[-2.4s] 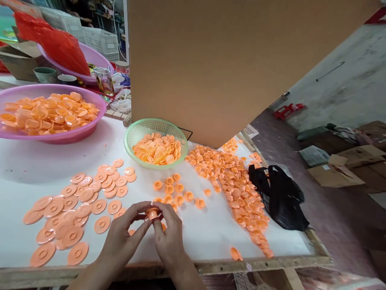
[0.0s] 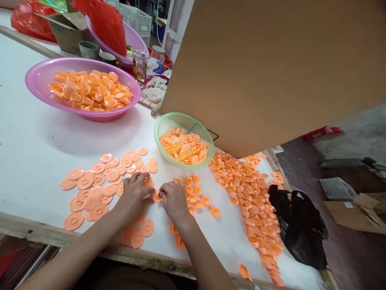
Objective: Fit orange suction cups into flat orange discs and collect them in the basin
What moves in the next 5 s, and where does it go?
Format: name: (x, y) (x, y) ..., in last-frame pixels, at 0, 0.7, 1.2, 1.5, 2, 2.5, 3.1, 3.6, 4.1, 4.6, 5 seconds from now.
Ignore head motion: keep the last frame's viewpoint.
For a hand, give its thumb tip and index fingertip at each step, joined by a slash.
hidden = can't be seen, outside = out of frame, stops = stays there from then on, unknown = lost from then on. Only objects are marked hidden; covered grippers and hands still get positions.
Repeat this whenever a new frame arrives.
orange suction cup: (158, 196) (160, 196) (162, 197) (168, 200) (168, 200) hidden hidden hidden hidden hidden hidden
orange suction cup: hidden hidden hidden hidden (224, 186) (155, 199) (152, 199) (154, 203) (171, 198) hidden hidden
orange suction cup: hidden hidden hidden hidden hidden hidden hidden hidden (227, 185) (154, 202) (152, 201)
left hand: (152, 196)/(153, 193) (154, 194)/(153, 199) (162, 194)/(158, 201) (152, 187)/(153, 185) (149, 201)/(156, 197) (147, 201)/(149, 203) (148, 201)/(149, 202) (156, 200)/(150, 206) (133, 209)/(143, 205) (146, 203)/(149, 202) (148, 201)/(150, 203)
right hand: (162, 191)/(159, 195) (159, 192)/(158, 194) (177, 186)/(171, 185) (223, 180)/(218, 177) (227, 186)/(221, 182) (160, 192)/(156, 196) (157, 198)/(153, 199) (165, 193)/(160, 193) (226, 184)/(224, 184) (159, 199)/(155, 202) (157, 200)/(154, 199)

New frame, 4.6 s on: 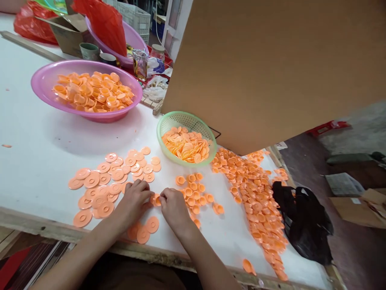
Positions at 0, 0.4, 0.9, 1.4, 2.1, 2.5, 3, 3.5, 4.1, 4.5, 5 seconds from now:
orange suction cup: (157, 200) (156, 199) (152, 197) (184, 191) (184, 191) hidden hidden hidden hidden hidden hidden
orange suction cup: hidden hidden hidden hidden (232, 198) (162, 206) (161, 204) (156, 203) (171, 216) (172, 219) (172, 225)
flat orange disc: hidden hidden hidden hidden (157, 207) (156, 206) hidden hidden (169, 218) (170, 222) (169, 228)
left hand: (150, 201)/(153, 200) (152, 199)/(154, 201) (150, 198)/(146, 204) (164, 194)/(166, 192) (148, 217)/(159, 201) (155, 206)/(155, 208) (156, 205)/(154, 210) (159, 205)/(152, 212) (172, 222)/(173, 206) (182, 227)/(181, 219) (179, 227)/(179, 226)
right hand: (163, 197)/(159, 200) (161, 198)/(158, 197) (153, 201)/(152, 197) (247, 202)/(246, 200) (231, 194)/(230, 192) (168, 205)/(164, 208) (164, 206)/(162, 210) (162, 206)/(159, 207) (172, 222)/(173, 209) (177, 222)/(176, 213) (176, 226)/(174, 225)

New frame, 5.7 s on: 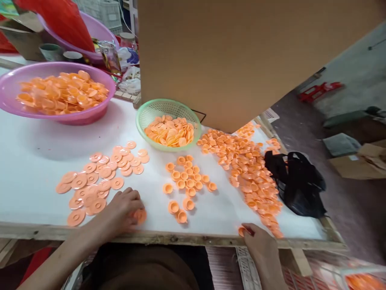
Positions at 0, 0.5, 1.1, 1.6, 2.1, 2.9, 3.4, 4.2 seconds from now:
orange suction cup: (242, 231) (152, 204) (151, 201) (157, 198) (170, 200) stops
flat orange disc: (140, 216) (149, 205) (149, 203) (157, 200) (170, 202) hidden hidden hidden
orange suction cup: hidden hidden hidden hidden (224, 195) (150, 208) (146, 204) (144, 195)
flat orange disc: hidden hidden hidden hidden (145, 210) (146, 207) (146, 203) (145, 197)
left hand: (137, 213)/(144, 212) (151, 205)/(151, 203) (151, 199)/(147, 207) (157, 195)/(154, 204) (139, 209)/(144, 211) (142, 209)/(147, 204) (142, 203)/(141, 208) (145, 193)/(141, 195)
right hand: (243, 227)/(241, 226) (158, 200)/(154, 204) (157, 201)/(155, 205) (196, 185)/(190, 180) (221, 186)/(222, 191) (154, 203)/(150, 206) (151, 205)/(148, 208) (242, 186)/(237, 181)

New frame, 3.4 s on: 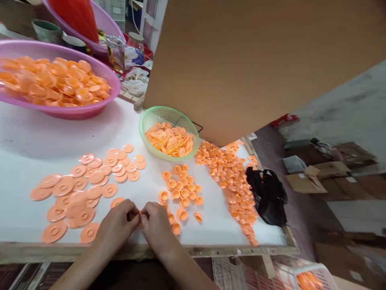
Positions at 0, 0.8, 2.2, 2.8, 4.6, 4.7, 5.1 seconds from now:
orange suction cup: (140, 213) (139, 203) (150, 201) (150, 201) hidden hidden hidden
flat orange disc: (139, 212) (139, 205) (154, 202) (154, 202) hidden hidden hidden
orange suction cup with disc: (198, 217) (198, 217) (205, 214) (205, 214) hidden hidden hidden
handful of assembled orange suction cups: (181, 189) (181, 189) (181, 189) (181, 189) hidden (152, 137) (67, 66)
left hand: (137, 213)/(135, 218) (141, 202)/(136, 203) (199, 215)/(203, 221) (203, 210)/(203, 217) unknown
right hand: (146, 215)/(143, 218) (230, 197)/(225, 192) (208, 215)/(207, 217) (207, 212)/(205, 217) unknown

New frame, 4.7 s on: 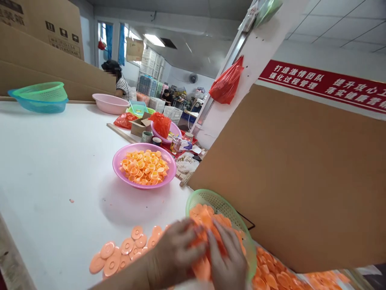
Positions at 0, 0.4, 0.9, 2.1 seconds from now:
handful of assembled orange suction cups: (203, 238) (153, 158) hidden hidden
left hand: (202, 263)/(209, 247) (152, 166)/(153, 154) outside/(196, 289) outside
right hand: (207, 228)/(208, 215) (160, 155)/(160, 146) outside outside

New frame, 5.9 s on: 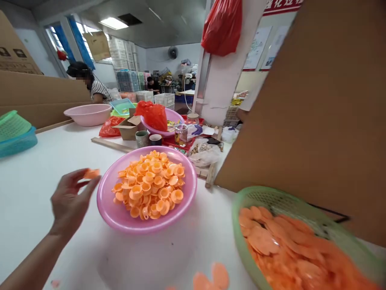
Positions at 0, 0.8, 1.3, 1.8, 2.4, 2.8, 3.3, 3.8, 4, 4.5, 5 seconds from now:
left hand: (103, 178)/(90, 171) outside outside outside outside outside outside outside outside outside outside

